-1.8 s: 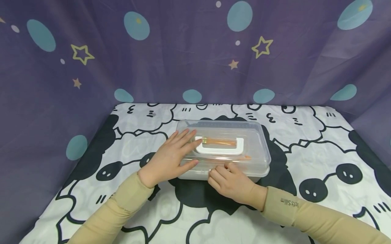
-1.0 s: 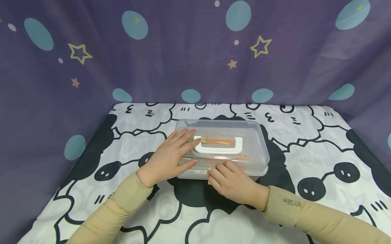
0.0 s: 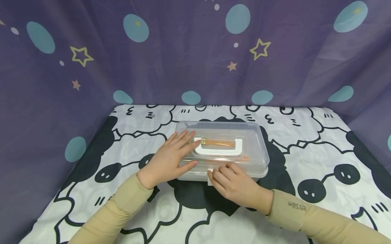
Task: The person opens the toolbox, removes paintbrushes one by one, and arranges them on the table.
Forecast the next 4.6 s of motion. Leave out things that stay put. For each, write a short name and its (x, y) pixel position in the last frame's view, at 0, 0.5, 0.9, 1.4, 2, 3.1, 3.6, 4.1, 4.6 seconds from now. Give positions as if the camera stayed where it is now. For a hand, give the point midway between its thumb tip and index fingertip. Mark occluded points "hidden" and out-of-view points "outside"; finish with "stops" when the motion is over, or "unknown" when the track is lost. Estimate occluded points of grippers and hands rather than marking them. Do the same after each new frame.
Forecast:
right hand: (208, 175) (209, 173) (210, 171) (211, 171) (209, 175) (208, 199) (208, 202) (208, 201) (210, 198)

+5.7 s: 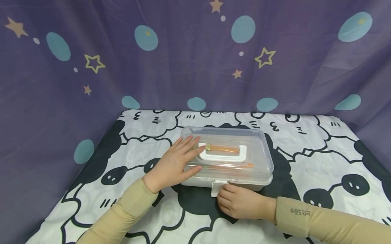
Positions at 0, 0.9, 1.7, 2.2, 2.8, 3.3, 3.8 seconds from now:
right hand: (217, 205) (227, 167) (244, 161) (247, 165) (248, 164) (249, 166) (247, 167)

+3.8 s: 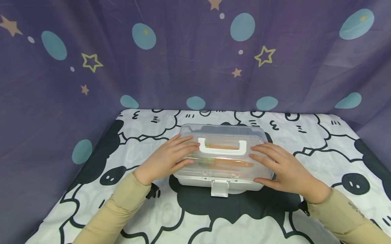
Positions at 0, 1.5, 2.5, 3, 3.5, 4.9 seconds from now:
clear plastic toolbox: (222, 157) (222, 156) (224, 154) (223, 153) (223, 150) (223, 148)
left hand: (193, 155) (187, 154) (183, 141) (177, 132) (172, 125) (172, 120)
right hand: (246, 168) (253, 155) (258, 144) (260, 135) (259, 127) (263, 127)

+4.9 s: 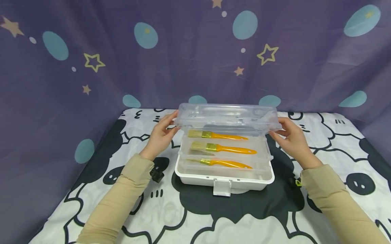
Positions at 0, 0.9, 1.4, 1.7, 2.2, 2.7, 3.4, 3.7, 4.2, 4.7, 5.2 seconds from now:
left hand: (174, 119) (176, 112) (180, 106) (180, 107) (180, 109) (179, 111) (168, 105) (165, 106) unknown
right hand: (266, 127) (264, 120) (263, 112) (262, 111) (260, 112) (259, 113) (271, 108) (272, 109) (271, 114) (268, 115) (274, 111)

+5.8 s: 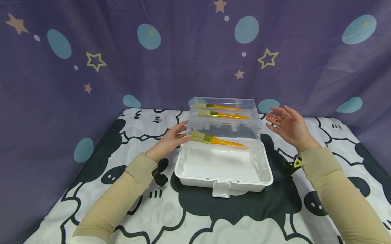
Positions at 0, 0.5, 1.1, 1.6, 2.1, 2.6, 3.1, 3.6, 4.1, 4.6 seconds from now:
right hand: (272, 107) (260, 103) (231, 115) (219, 131) (219, 139) (219, 140) (220, 143) stops

